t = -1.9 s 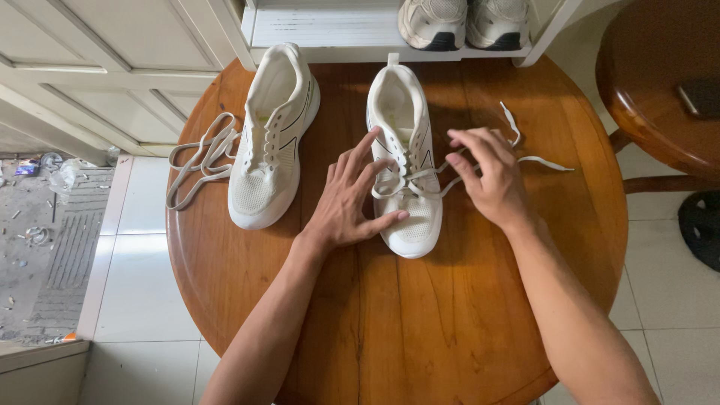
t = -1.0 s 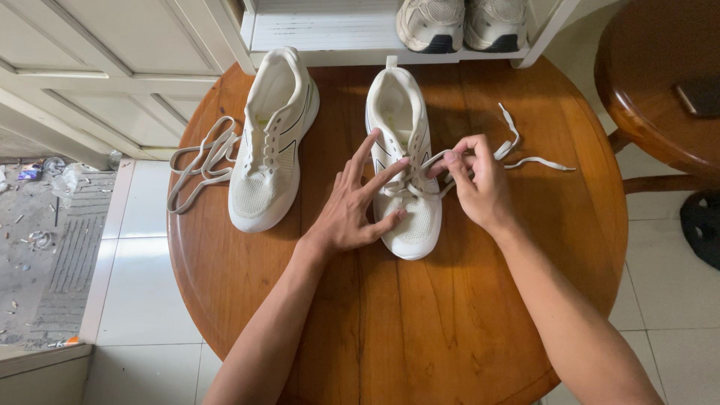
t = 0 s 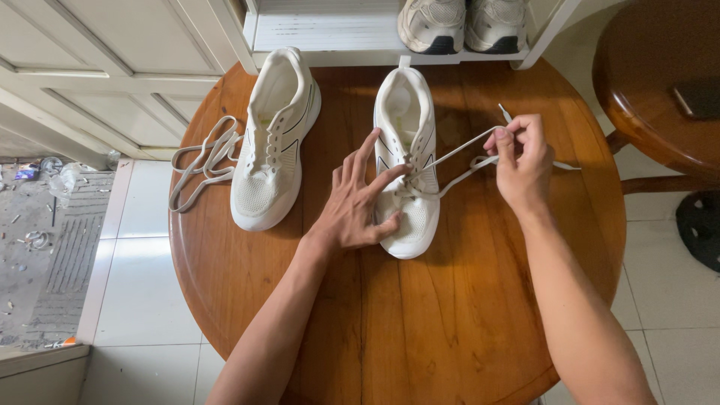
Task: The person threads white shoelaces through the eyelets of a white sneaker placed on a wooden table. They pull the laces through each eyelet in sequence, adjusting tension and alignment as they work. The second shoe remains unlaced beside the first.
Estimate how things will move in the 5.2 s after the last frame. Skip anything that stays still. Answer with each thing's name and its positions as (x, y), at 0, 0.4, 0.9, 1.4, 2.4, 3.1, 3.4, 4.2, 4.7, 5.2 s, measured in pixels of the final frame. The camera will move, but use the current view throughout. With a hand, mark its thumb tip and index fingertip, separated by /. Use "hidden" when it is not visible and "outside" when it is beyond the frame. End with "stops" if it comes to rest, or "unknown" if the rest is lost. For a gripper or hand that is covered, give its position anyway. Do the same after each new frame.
white shoelace: (444, 169) (446, 167) (440, 177) (440, 177) (420, 173) (401, 181) (401, 182) (379, 171) (392, 174) (396, 178)
left hand: (398, 223)/(407, 170) (400, 223)/(410, 170) (395, 227)/(417, 177) (391, 222)/(412, 175) (397, 213)/(398, 194) (371, 174)/(374, 165) (367, 178)/(374, 171) (225, 140)/(233, 137) (220, 134)/(225, 128) (343, 169)/(335, 134)
right hand: (496, 127)/(506, 132) (498, 130)/(508, 131) (636, 225)/(625, 213) unknown

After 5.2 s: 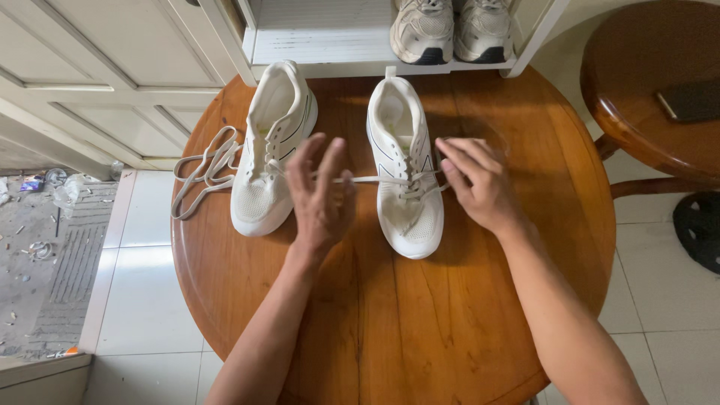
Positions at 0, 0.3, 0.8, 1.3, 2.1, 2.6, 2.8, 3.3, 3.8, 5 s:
white shoelace: (394, 180) (408, 187) (404, 193) (405, 190) (404, 188) (413, 184) (415, 182) (401, 200) (405, 200) (447, 223)
left hand: (342, 172)/(334, 138) (397, 194)/(398, 175) (386, 192)/(387, 186) (391, 192)/(392, 184) (404, 202)/(408, 181) (399, 199)/(406, 186) (406, 201)/(407, 183) (412, 213)/(407, 189) (403, 211)/(394, 204) (428, 234)/(431, 228)
right hand: (445, 162)/(438, 143) (421, 187)/(423, 178) (421, 190)/(429, 182) (427, 180)/(426, 171) (415, 198)/(414, 193) (470, 158)/(474, 153) (465, 160)/(472, 158) (411, 210)/(414, 205) (424, 196)/(425, 191) (545, 123)/(556, 109)

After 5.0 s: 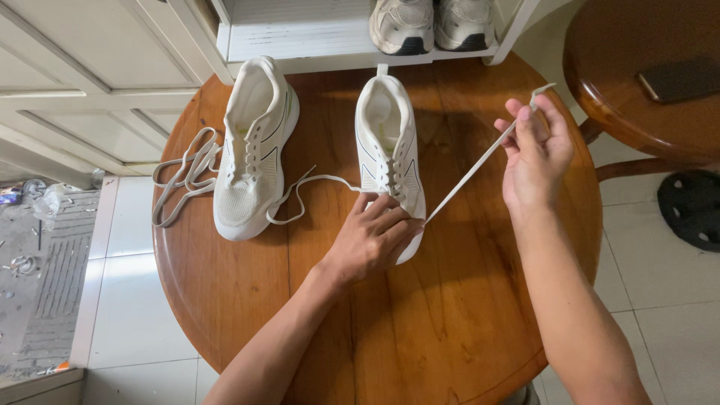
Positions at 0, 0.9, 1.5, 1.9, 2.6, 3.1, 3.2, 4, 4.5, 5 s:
white shoelace: (430, 218) (407, 192) (401, 199) (393, 206) (394, 203) (392, 195) stops
left hand: (412, 230)/(415, 223) (364, 216)/(358, 208) (370, 208)/(355, 215) (358, 217)/(346, 217) (386, 202)/(374, 191) (391, 209)/(389, 184) (391, 208)/(386, 183) (388, 187)/(386, 170) (392, 183)/(395, 170) (391, 180)/(390, 174)
right hand: (524, 111)/(535, 97) (589, 104)/(580, 105) (599, 104)/(590, 101) (598, 105)/(584, 96) (486, 140)/(484, 137) (412, 179)/(418, 175) (407, 185)/(413, 181) (407, 183)/(412, 177) (403, 175)/(407, 169) (401, 173)/(407, 170)

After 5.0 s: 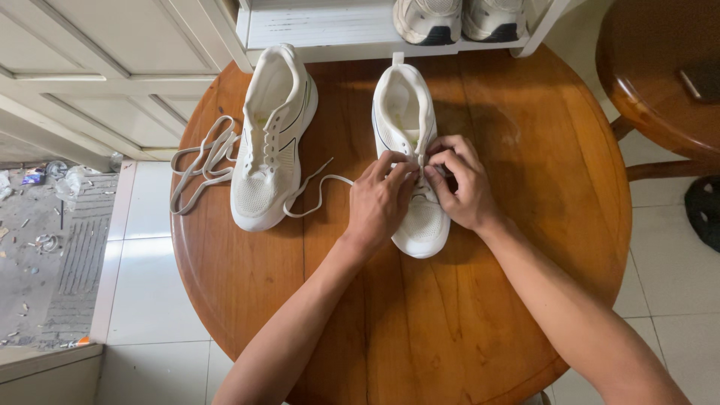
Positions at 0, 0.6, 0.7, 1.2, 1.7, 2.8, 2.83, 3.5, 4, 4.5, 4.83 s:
white shoelace: (420, 187) (418, 186) (416, 187) (403, 187) (399, 185) (407, 186) (407, 186) (395, 184) (405, 182) stops
left hand: (416, 176)/(416, 169) (407, 172)/(404, 165) (404, 170)/(401, 163) (366, 159)/(376, 162) (367, 154)/(369, 158) (402, 169)/(395, 166) (402, 170)/(395, 166) (350, 151)/(357, 158) (406, 173)/(393, 154) (385, 160)/(383, 154) (387, 162)/(386, 146)

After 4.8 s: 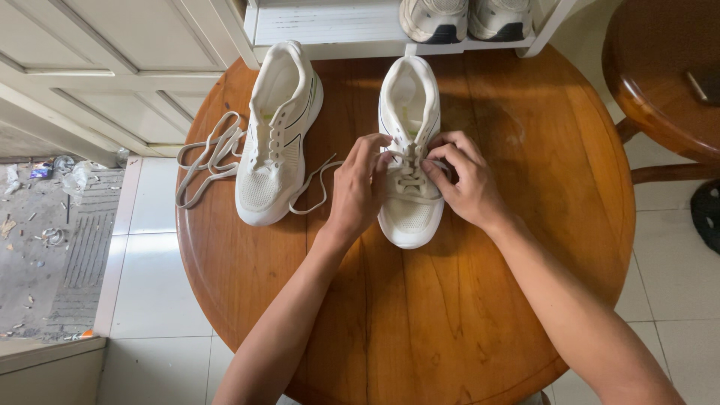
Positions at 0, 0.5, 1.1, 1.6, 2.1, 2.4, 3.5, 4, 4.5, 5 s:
white shoelace: (403, 175) (406, 175) (395, 173) (405, 176) (394, 174) (382, 173) (316, 173) (402, 169) (396, 165) (390, 164)
left hand: (389, 157)/(388, 142) (395, 162)/(396, 157) (353, 138)/(362, 144) (400, 158)/(397, 153) (362, 137)/(364, 142) (331, 128)/(334, 133) (385, 165)/(380, 141) (394, 172)/(390, 161) (386, 168)/(387, 161) (371, 156)/(366, 153)
right hand: (423, 165)/(432, 159) (423, 165)/(431, 159) (424, 166)/(433, 159) (436, 159)/(421, 139) (440, 159)/(425, 145) (418, 189)/(426, 146) (414, 195)/(421, 141) stops

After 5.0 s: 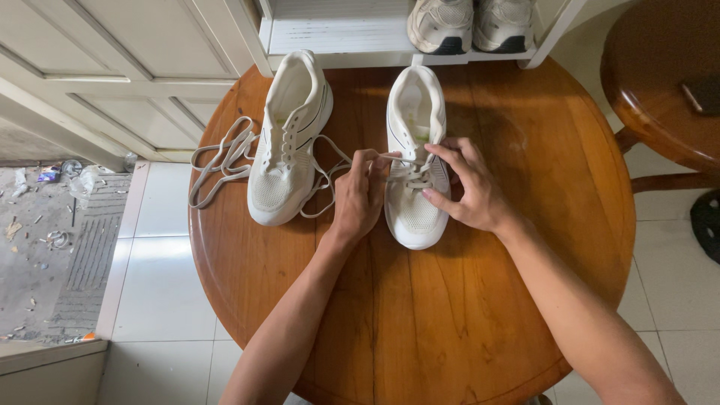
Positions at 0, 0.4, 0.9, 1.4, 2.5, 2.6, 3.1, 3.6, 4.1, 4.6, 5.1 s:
white shoelace: (398, 170) (388, 170) (402, 178) (435, 171) (453, 162) (455, 169) (450, 175) (424, 177) (414, 182) (415, 190) (416, 179)
left hand: (380, 161)/(376, 159) (359, 157)/(366, 162) (401, 179)/(399, 171) (424, 195)/(421, 164) (420, 192)/(419, 173) (419, 193)/(416, 172) (420, 193)/(416, 172) (403, 192)/(399, 175) (397, 188)/(390, 186) (413, 206)/(401, 200) (383, 182)/(374, 184)
right hand: (425, 197)/(428, 146) (425, 197)/(425, 149) (422, 197)/(427, 153) (465, 168)/(463, 159) (604, 110)/(594, 105) (572, 120)/(563, 111) (523, 141)/(510, 126) (480, 157)/(479, 145) (428, 201)/(427, 161) (418, 209)/(416, 184) (444, 180)/(447, 168)

